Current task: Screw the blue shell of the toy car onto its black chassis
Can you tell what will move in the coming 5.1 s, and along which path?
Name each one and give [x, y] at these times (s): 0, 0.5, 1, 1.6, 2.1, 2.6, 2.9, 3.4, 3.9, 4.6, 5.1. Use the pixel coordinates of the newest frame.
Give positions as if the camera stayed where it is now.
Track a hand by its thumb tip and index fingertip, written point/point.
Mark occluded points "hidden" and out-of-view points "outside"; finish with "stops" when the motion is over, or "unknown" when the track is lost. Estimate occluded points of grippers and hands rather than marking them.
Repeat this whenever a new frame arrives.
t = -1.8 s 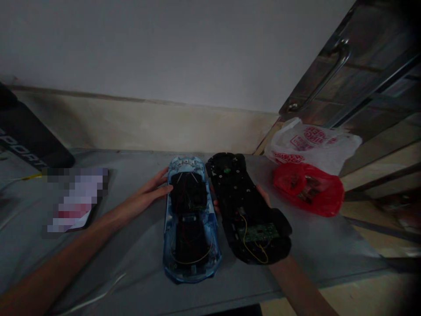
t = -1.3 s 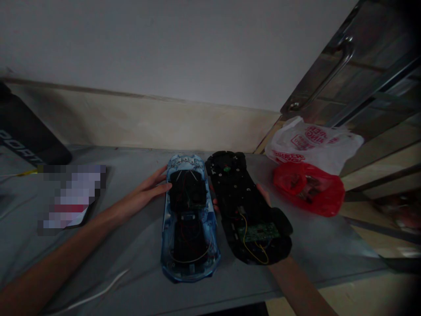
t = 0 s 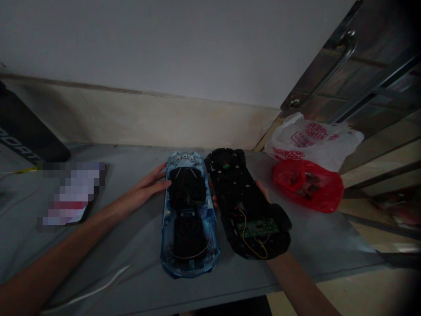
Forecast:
black toy car chassis: [247, 205] [248, 205] [247, 204] [248, 205] [247, 204] [247, 205] [245, 205] [252, 208] [227, 205] [190, 216] [189, 216]
right hand: [255, 180]/[222, 183] [254, 179]/[222, 183] [254, 181]/[223, 183] [255, 181]/[224, 183] [255, 180]/[222, 184] [257, 182]/[222, 190] [258, 182]/[223, 192] [269, 187]/[233, 192] [225, 177]/[236, 150] [165, 193]/[184, 176] [163, 194]/[182, 177]

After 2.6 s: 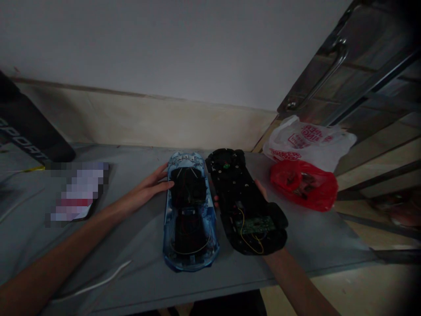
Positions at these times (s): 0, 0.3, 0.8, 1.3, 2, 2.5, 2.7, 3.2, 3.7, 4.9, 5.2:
black toy car chassis: [245, 203] [244, 203] [250, 206] [225, 202] [190, 214] stops
tiny screw: hidden hidden hidden hidden hidden hidden hidden hidden [217, 192] [208, 189] [208, 189]
right hand: [255, 181]/[221, 189] [256, 181]/[222, 191] [266, 185]/[232, 191] [224, 174]/[234, 150] [167, 190]/[185, 175] [165, 191]/[183, 176] [164, 194]/[185, 173] [231, 204]/[227, 204] [220, 194]/[217, 196] [207, 189]/[210, 193] [206, 189]/[209, 193]

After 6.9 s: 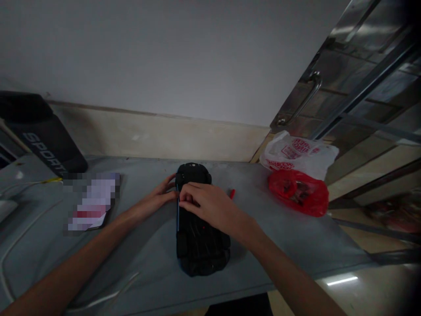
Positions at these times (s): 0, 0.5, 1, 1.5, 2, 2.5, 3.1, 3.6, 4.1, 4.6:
small red screwdriver: [232, 195] [232, 195] [232, 195] [232, 195] [231, 198] [228, 175] [229, 176] [228, 176] [228, 178] [233, 179]
right hand: [181, 205]/[183, 206] [179, 204]/[181, 204] [178, 204]/[181, 205] [229, 187]/[228, 186] [229, 194]/[226, 193] [230, 174]/[233, 168] [231, 183]/[235, 176] [227, 185]/[232, 178] [228, 187]/[234, 181] [227, 185]/[229, 180]

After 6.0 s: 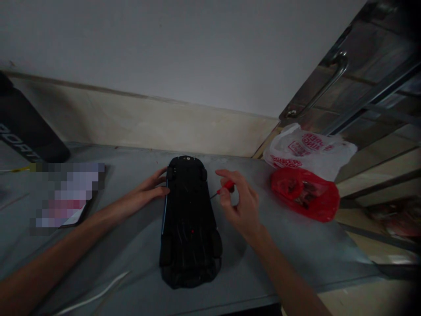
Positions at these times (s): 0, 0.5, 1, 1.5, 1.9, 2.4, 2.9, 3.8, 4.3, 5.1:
small red screwdriver: [225, 187] [225, 186] [226, 187] [224, 187] [225, 187] [226, 186] [224, 189] [181, 182] [169, 182] [174, 183]
right hand: [219, 188]/[214, 178] [219, 187]/[216, 176] [217, 186]/[216, 177] [217, 188]/[214, 179] [217, 186]/[216, 181] [218, 187]/[214, 180] [215, 187]/[214, 184] [169, 185]/[175, 186] [161, 187]/[162, 190] [164, 181]/[165, 177]

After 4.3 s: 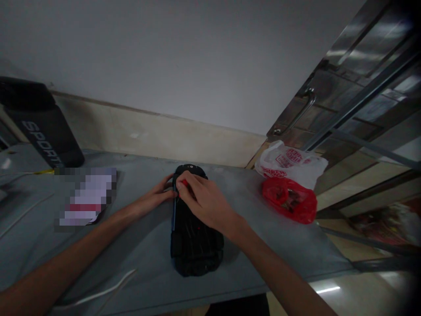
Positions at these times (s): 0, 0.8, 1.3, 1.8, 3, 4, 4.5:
right hand: [178, 187]/[177, 190] [178, 183]/[177, 181] [179, 188]/[174, 182] [180, 189]/[171, 182] [179, 185]/[179, 186] [178, 188]/[173, 185] [181, 191]/[172, 187]

